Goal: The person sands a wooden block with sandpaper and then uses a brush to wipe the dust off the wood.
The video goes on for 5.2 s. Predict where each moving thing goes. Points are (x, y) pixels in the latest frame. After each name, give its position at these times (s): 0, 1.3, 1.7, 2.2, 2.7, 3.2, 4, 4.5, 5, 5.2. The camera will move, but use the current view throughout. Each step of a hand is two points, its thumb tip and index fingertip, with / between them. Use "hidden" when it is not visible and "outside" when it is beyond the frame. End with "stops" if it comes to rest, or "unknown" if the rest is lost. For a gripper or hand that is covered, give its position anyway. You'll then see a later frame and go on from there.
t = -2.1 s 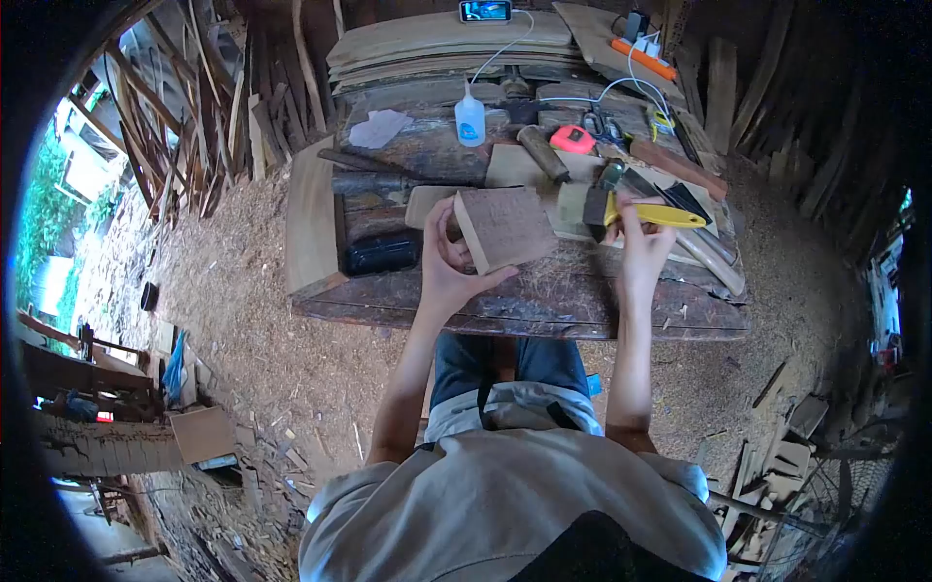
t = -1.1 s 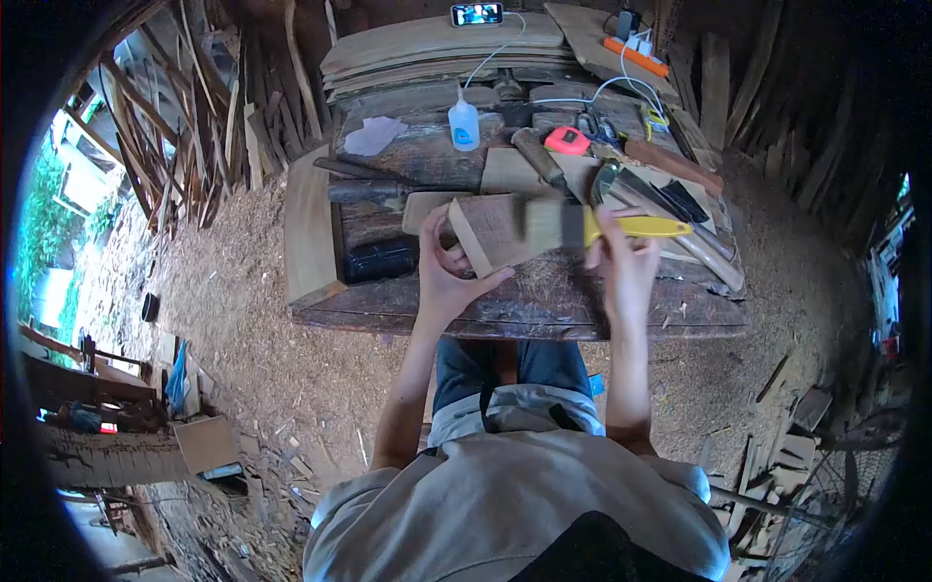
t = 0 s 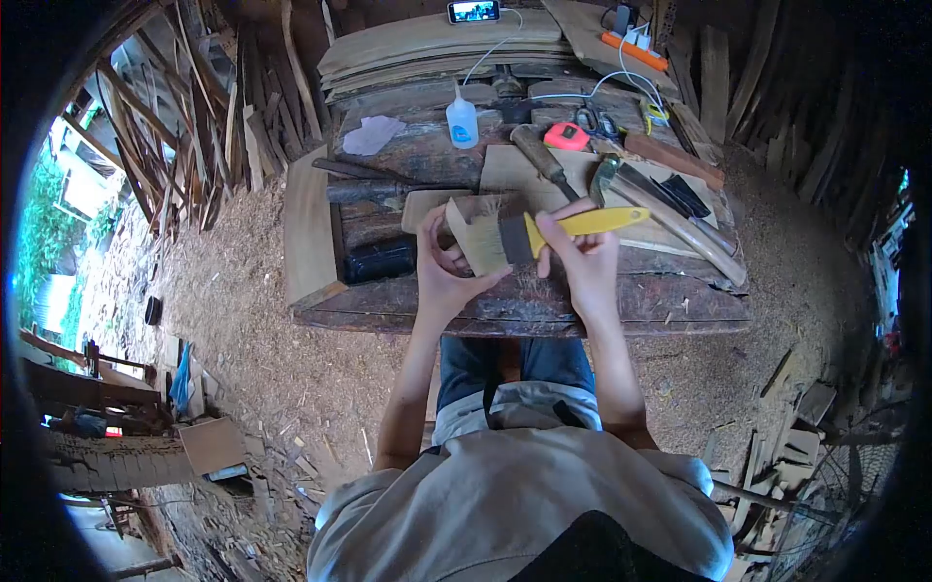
wooden block: (492, 233) (505, 238) (505, 246) (507, 247) (476, 229) (480, 219) (493, 210) (490, 210) (502, 220) (497, 222)
yellow-handled paintbrush: (545, 233) (616, 222) (581, 213) (572, 206) (539, 247) (596, 250) (577, 244) (590, 241) (556, 238) (540, 243)
left hand: (505, 271)/(449, 205) (509, 281)/(457, 205) (510, 291)/(456, 209) (511, 293)/(460, 211) (474, 259)/(446, 214) (485, 247)/(445, 206) (496, 231)/(466, 195) (494, 233)/(461, 196) (528, 255)/(474, 201) (523, 247)/(469, 199)
right hand: (544, 219)/(550, 221) (626, 208)/(617, 210) (590, 202)/(581, 203) (583, 198)/(572, 198) (544, 253)/(541, 234) (595, 252)/(593, 241) (577, 249)/(577, 235) (592, 241)/(589, 232) (550, 239)/(553, 234) (538, 246)/(538, 239)

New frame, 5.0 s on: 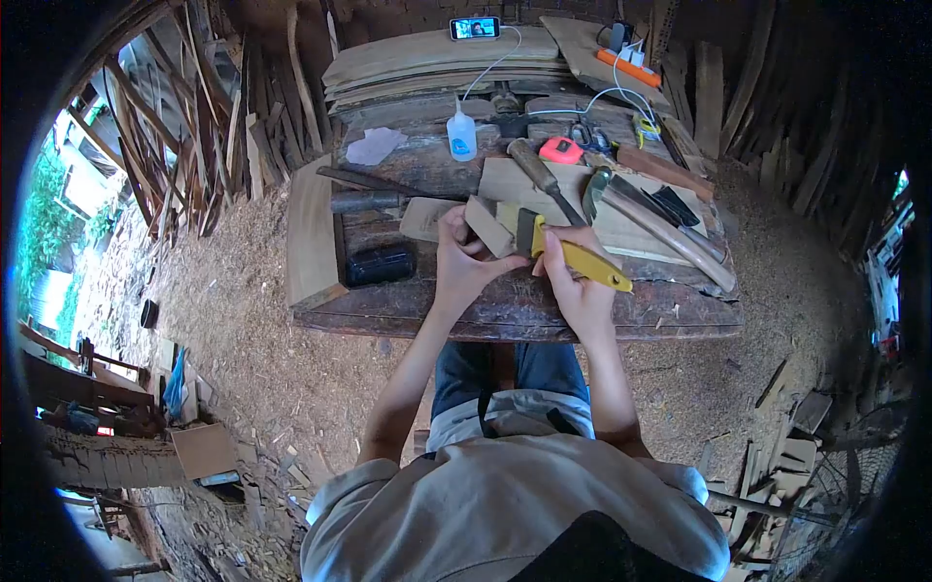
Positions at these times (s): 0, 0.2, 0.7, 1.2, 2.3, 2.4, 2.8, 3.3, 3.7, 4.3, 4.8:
wooden block: (498, 227) (494, 229) (497, 226) (496, 228) (496, 224) (500, 224) (502, 227) (486, 220) (512, 205) (509, 210) (472, 204)
yellow-handled paintbrush: (549, 242) (534, 245) (570, 250) (556, 242) (589, 222) (601, 221) (610, 227) (618, 227) (584, 212) (591, 210) (571, 213)
left hand: (523, 260)/(472, 209) (519, 254)/(468, 207) (525, 259)/(470, 207) (515, 255)/(475, 199) (517, 253)/(477, 206) (518, 251)/(477, 206) (507, 248)/(476, 214) (474, 225)/(473, 206) (463, 197)/(521, 203) (455, 203)/(519, 213) (435, 213)/(509, 203)
right hand: (543, 242)/(546, 237) (532, 247)/(532, 241) (572, 256)/(568, 242) (557, 252)/(552, 237) (591, 222)/(584, 213) (606, 222)/(600, 210) (616, 221)/(609, 216) (629, 220)/(620, 217) (599, 205)/(590, 198) (603, 199)/(594, 200) (584, 207)/(576, 206)

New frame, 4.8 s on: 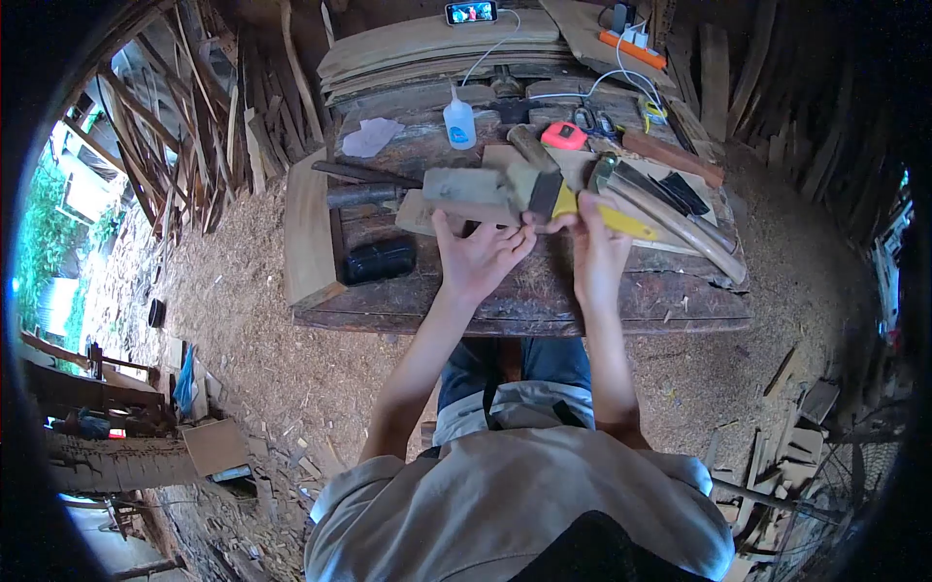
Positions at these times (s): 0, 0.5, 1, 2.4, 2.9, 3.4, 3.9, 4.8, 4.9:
wooden block: (470, 196) (470, 194) hidden (498, 196) (486, 185) (484, 185) (489, 184) (495, 185) (497, 184)
yellow-handled paintbrush: (574, 205) (573, 216) (572, 208) (520, 245) (564, 232) (562, 225) (582, 215) (623, 207) (646, 214)
right hand: (588, 198)/(579, 197) (589, 209)/(581, 206) (591, 201)/(583, 199) (516, 253)/(520, 236) (554, 241)/(558, 231) (557, 235)/(560, 220) (574, 224)/(579, 210) (636, 212)/(630, 203) (659, 222)/(653, 208)

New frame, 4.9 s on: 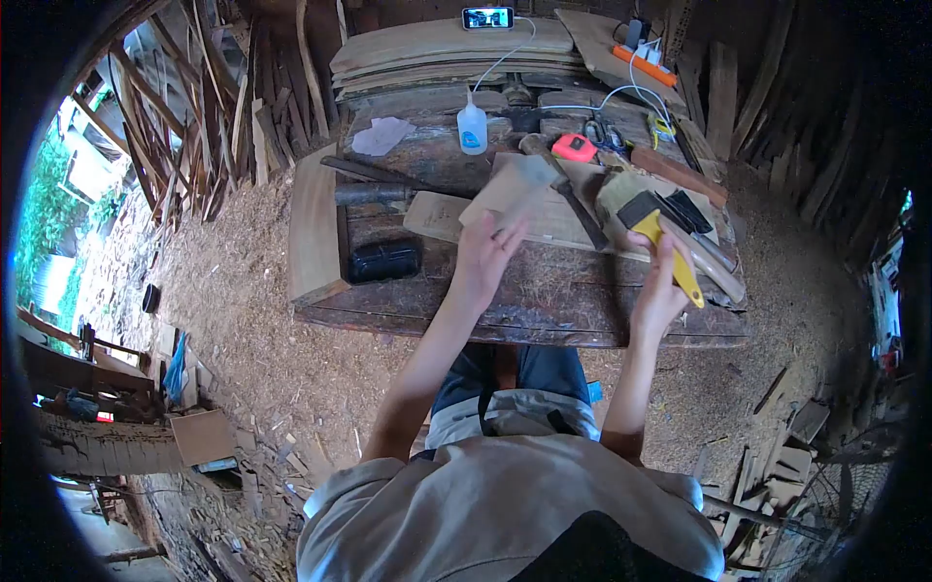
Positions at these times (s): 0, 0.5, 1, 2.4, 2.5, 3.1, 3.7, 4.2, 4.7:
wooden block: (510, 192) (547, 210) (529, 206) (494, 202) (498, 201) (558, 241) (563, 249) (561, 248) (531, 227)
yellow-handled paintbrush: (654, 230) (604, 259) (604, 255) (595, 259) (621, 255) (639, 235) (623, 210) (608, 187) (606, 210)
left hand: (476, 209)/(503, 190) (563, 263)/(522, 181) (552, 248)/(512, 182) (506, 218)/(429, 166) (521, 226)/(436, 166) (552, 292)/(588, 256) (552, 306)/(589, 258) (552, 300)/(579, 249) (550, 273)/(456, 179)
right hand: (666, 239)/(660, 225) (613, 267)/(611, 253) (615, 251)/(604, 246) (602, 258)/(594, 250) (633, 254)/(622, 248) (666, 222)/(649, 223) (644, 188)/(622, 197) (624, 173)/(607, 179) (628, 195)/(608, 199)

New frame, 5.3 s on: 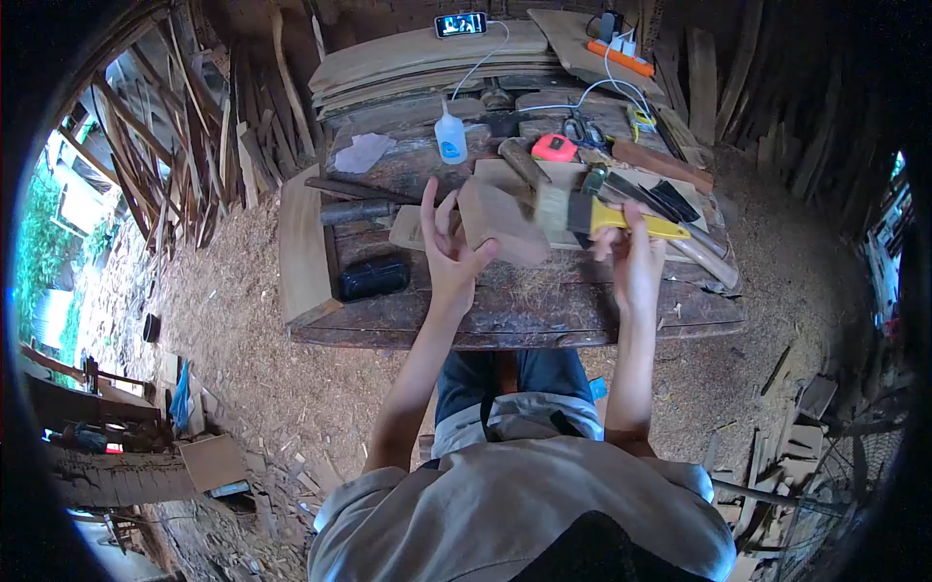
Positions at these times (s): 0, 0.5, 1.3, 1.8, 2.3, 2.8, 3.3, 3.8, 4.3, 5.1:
wooden block: (502, 223) (492, 221) (469, 216) (464, 220) (467, 214) (482, 198) (472, 199) (467, 198) (472, 202) (476, 200)
yellow-handled paintbrush: (606, 217) (584, 221) (598, 237) (588, 240) (571, 246) (526, 262) (488, 263) (472, 265) (525, 237) (503, 230)
left hand: (500, 246)/(430, 182) (484, 237)/(436, 188) (463, 226)/(425, 199) (413, 214)/(468, 195) (413, 208)/(479, 200) (422, 208)/(492, 204) (422, 216)/(484, 202) (417, 218)/(479, 201) (421, 216)/(491, 208) (432, 213)/(501, 224)
right hand: (632, 204)/(610, 207) (614, 208)/(589, 209) (601, 238)/(591, 230) (614, 233)/(595, 229) (598, 242)/(581, 236) (529, 279)/(524, 259) (498, 279)/(494, 265) (476, 281)/(473, 266) (525, 256)/(524, 240) (506, 247)/(507, 234)

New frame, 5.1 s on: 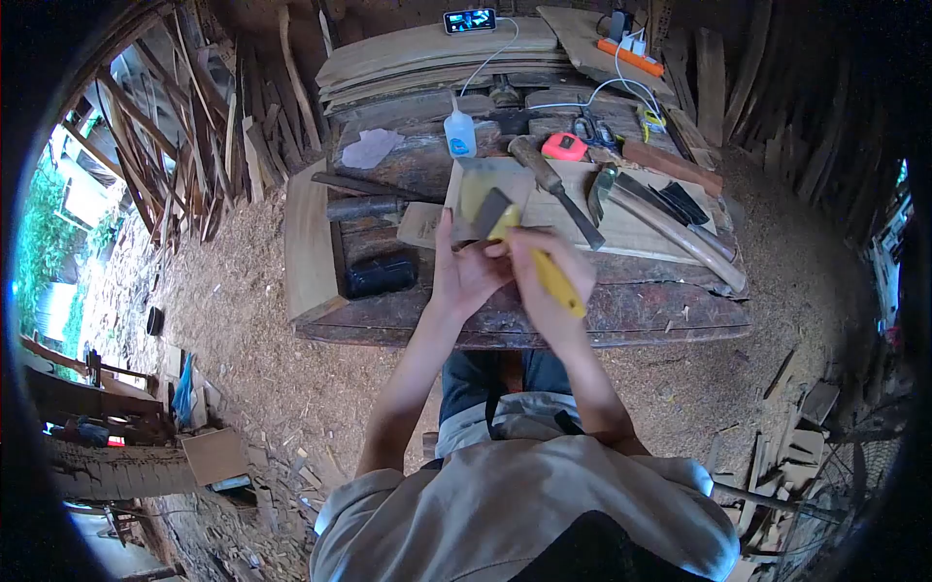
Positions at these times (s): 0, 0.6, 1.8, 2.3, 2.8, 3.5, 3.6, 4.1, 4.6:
wooden block: (486, 198) (492, 201) (504, 211) (521, 240) (519, 240) (523, 242) (528, 240) (540, 247) (550, 264)
yellow-handled paintbrush: (514, 230) (556, 224) (600, 255) (590, 251) (566, 248) (584, 255) (619, 257) (637, 265) (610, 263)
left hand: (442, 211)/(511, 223) (447, 210)/(501, 219) (470, 222)/(499, 221) (516, 235)/(508, 242) (516, 242)/(494, 231) (521, 244)/(492, 231) (524, 247)/(495, 230) (543, 269)/(502, 223) (554, 308)/(527, 222)
right hand: (517, 247)/(518, 234) (564, 231)/(557, 222) (614, 264)/(603, 253) (610, 236)/(596, 238) (582, 238)/(570, 236) (596, 251)/(583, 249) (633, 250)/(620, 248) (657, 247)/(641, 252) (626, 239)/(610, 251)

